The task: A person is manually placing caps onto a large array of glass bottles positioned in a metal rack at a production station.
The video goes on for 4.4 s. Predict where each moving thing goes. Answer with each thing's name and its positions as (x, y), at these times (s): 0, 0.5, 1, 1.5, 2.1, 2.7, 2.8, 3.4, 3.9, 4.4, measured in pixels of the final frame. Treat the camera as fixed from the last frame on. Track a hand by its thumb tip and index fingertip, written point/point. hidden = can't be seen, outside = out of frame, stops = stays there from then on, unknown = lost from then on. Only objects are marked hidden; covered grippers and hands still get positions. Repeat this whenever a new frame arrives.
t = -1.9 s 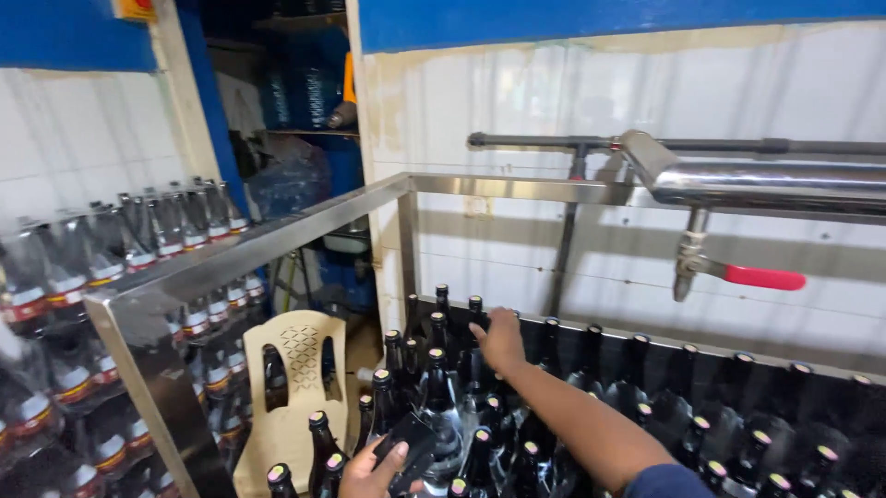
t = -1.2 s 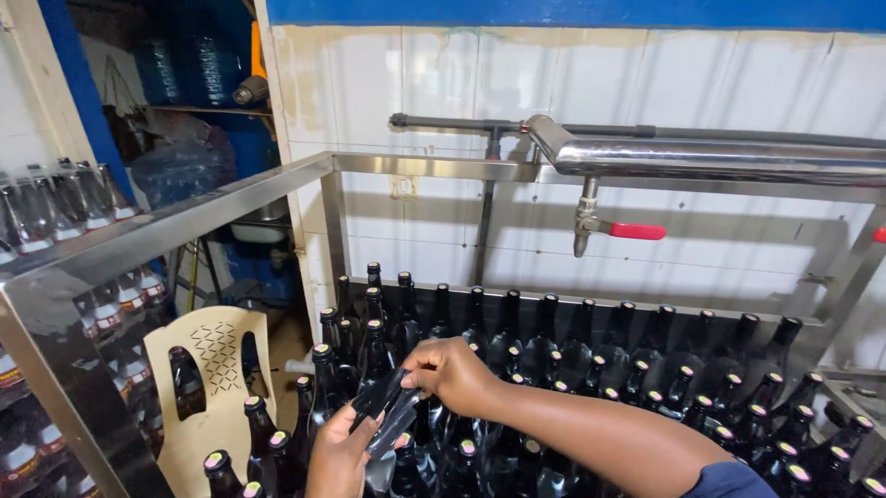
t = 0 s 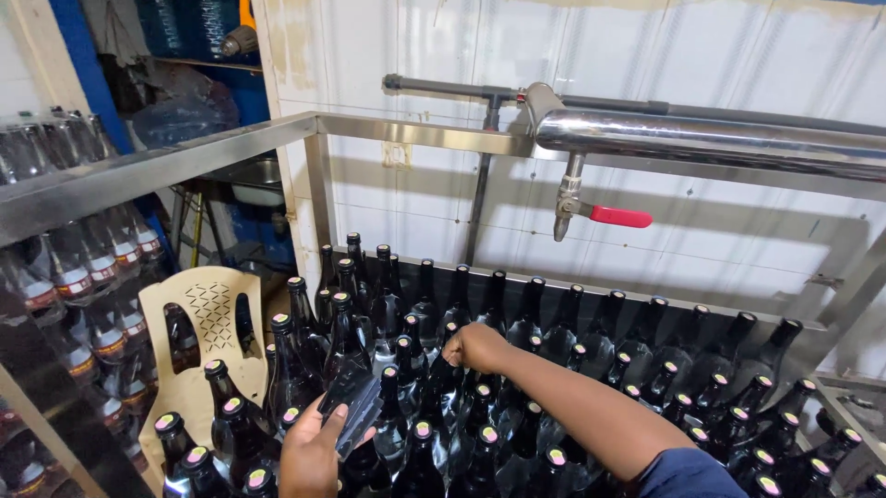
stack of black shrink sleeves: (352, 404) (354, 417) (370, 428) (392, 423) (387, 405) (353, 413) (353, 416) (372, 418) (379, 403) (393, 404)
black shrink sleeve: (443, 371) (430, 394) (424, 395) hidden hidden hidden hidden hidden hidden hidden
black shrink sleeve: hidden hidden hidden hidden (415, 384) (445, 343) (444, 345) (444, 375) hidden hidden
left hand: (341, 406)/(347, 388) (345, 419)/(355, 406) (364, 423)/(375, 418) (378, 419)/(385, 398) (370, 407)/(361, 386) (345, 415)/(333, 401) (344, 415)/(331, 402) (363, 416)/(357, 404) (375, 396)/(373, 391) (381, 407)/(380, 383)
right hand: (455, 358)/(453, 368) (434, 386)/(415, 380) (412, 390)/(411, 378) (401, 384)/(408, 393) (442, 368)/(425, 367) (452, 336)/(447, 336) (448, 332)/(444, 335) (438, 374)/(425, 345) (387, 383)/(393, 372) (405, 378)/(413, 372)

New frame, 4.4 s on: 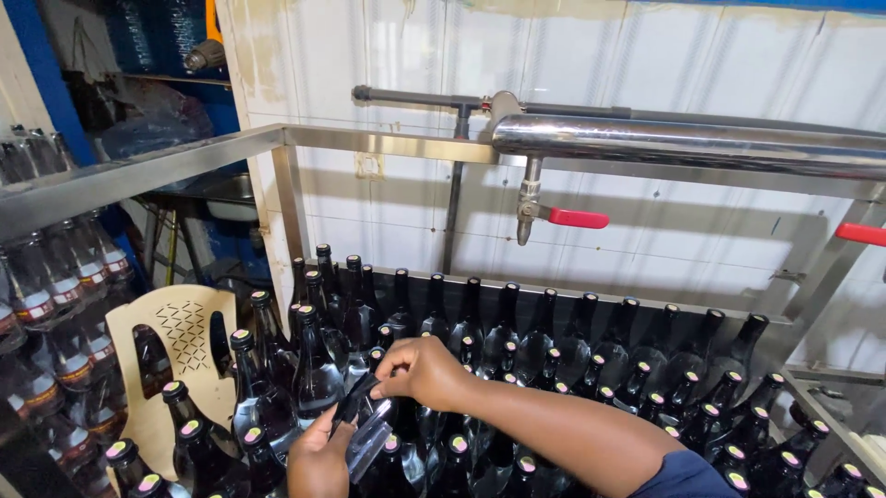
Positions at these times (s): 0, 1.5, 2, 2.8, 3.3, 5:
stack of black shrink sleeves: (360, 419) (340, 420) (335, 415) (348, 422) (354, 418) outside
left hand: (348, 422)/(348, 398) (328, 420)/(338, 410) (328, 418)/(337, 406) (332, 407)/(331, 393) (344, 404)/(351, 388) outside
right hand: (371, 391)/(380, 385) (426, 347)/(410, 331) (425, 337)/(405, 310) (359, 367)/(363, 369) (368, 386)/(365, 380) unknown

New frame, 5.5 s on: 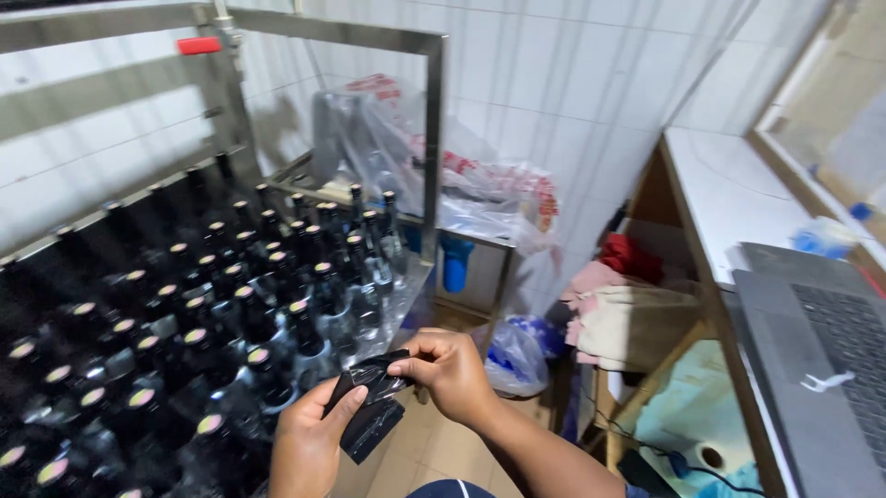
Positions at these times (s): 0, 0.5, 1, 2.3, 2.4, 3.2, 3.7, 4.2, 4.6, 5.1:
stack of black shrink sleeves: (368, 401) (269, 466) outside outside (151, 495) (179, 427) (139, 445) outside outside outside
left hand: (361, 389)/(371, 377) (252, 445)/(275, 421) outside/(154, 486) outside/(77, 474) (133, 477)/(153, 456) (178, 428)/(190, 420) (162, 453)/(163, 433) outside/(132, 476) outside outside
right hand: (387, 364)/(402, 373) (295, 410)/(321, 397) (201, 460)/(210, 454) (377, 240)/(389, 240) (402, 279)/(397, 281) (400, 275)/(428, 262) (175, 440)/(177, 438) (145, 476)/(123, 467) outside outside

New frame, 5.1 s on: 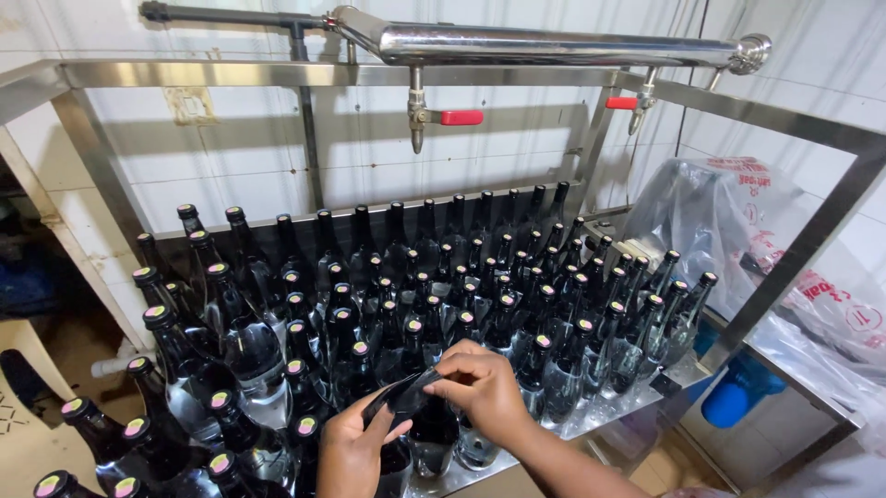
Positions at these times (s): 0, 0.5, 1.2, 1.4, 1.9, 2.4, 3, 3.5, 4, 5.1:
stack of black shrink sleeves: (401, 400) (344, 357) (350, 355) (354, 355) (343, 346) (326, 407) (326, 408) (378, 315) (386, 319) (355, 343)
black shrink sleeve: hidden (421, 286) (391, 301) (392, 315) (388, 322) hidden hidden hidden hidden hidden
left hand: (390, 400)/(403, 383) (343, 357)/(347, 363) (343, 360)/(335, 396) (348, 359)/(339, 398) (339, 344)/(344, 361) (333, 401)/(329, 392) (329, 401)/(331, 388) (383, 344)/(391, 327) (376, 347)/(378, 326) (351, 342)/(339, 321)
right hand: (424, 385)/(428, 381) (422, 282)/(422, 284) (381, 291)/(385, 288) (385, 309)/(391, 311) (382, 306)/(369, 320) (375, 393)/(380, 398) (356, 366)/(349, 382) (382, 284)/(381, 284) (395, 297)/(399, 295) (407, 281)/(402, 279)

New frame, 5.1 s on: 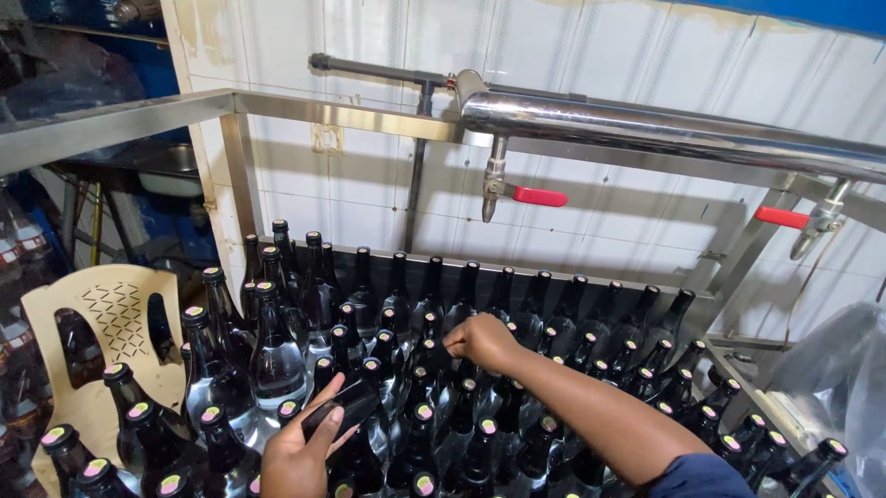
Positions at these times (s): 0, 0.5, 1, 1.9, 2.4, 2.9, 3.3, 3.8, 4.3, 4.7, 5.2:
stack of black shrink sleeves: (343, 409) (338, 415) (342, 418) (367, 406) (359, 411) (337, 409) (340, 409) (337, 418) (334, 416) (339, 406) (355, 408)
black shrink sleeve: (439, 358) (420, 365) (413, 388) hidden hidden hidden hidden hidden hidden hidden hidden
black shrink sleeve: hidden hidden hidden hidden hidden (443, 341) (428, 335) (422, 351) (421, 359) hidden hidden
left hand: (336, 408)/(339, 378) (331, 412)/(338, 388) (338, 412)/(347, 413) (361, 414)/(377, 406) (346, 416)/(349, 391) (330, 413)/(331, 403) (338, 412)/(345, 407) (336, 421)/(338, 416) (334, 416)/(335, 414) (344, 400)/(346, 407) (350, 413)/(357, 408)
right hand: (446, 352)/(441, 349) (416, 352)/(415, 355) (419, 398)/(406, 377) (389, 371)/(386, 377) (386, 393)/(389, 400) (450, 335)/(445, 333) (422, 318)/(428, 315) (421, 360)/(420, 345) (427, 359)/(414, 357) (366, 379)/(361, 359) (377, 378)/(360, 369)

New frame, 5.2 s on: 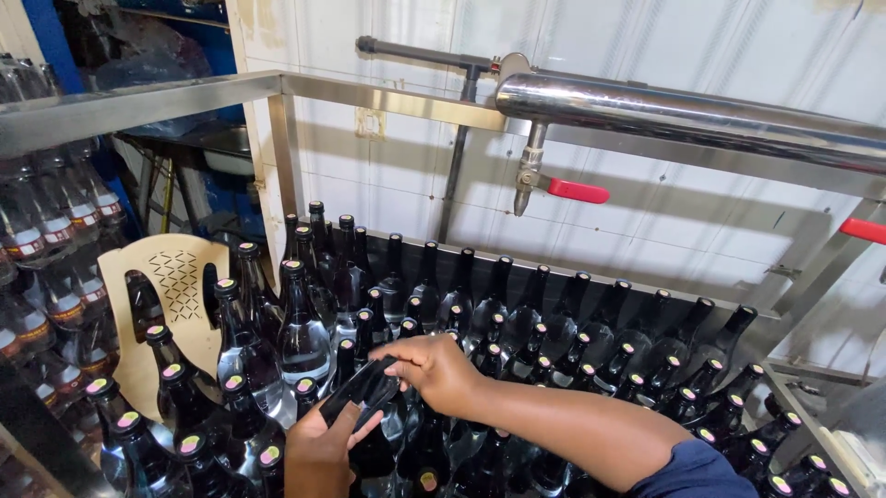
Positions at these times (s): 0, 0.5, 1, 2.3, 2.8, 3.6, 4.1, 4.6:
black shrink sleeve: hidden (391, 375) (472, 317) (462, 304) (461, 306) (452, 307) (446, 312) (452, 303)
left hand: (357, 398)/(365, 394) (346, 394)/(353, 381) (354, 385)/(362, 378) (358, 390)/(363, 376) (359, 391)/(362, 377) (360, 392)/(364, 377) (362, 395)/(364, 379) (361, 401)/(361, 386)
right hand: (388, 367)/(372, 356) (417, 354)/(399, 364) (472, 299)/(463, 302) (458, 290)/(472, 300) (459, 291)/(471, 297) (458, 311)/(450, 296) (453, 316)/(440, 306) (450, 318)/(451, 295)

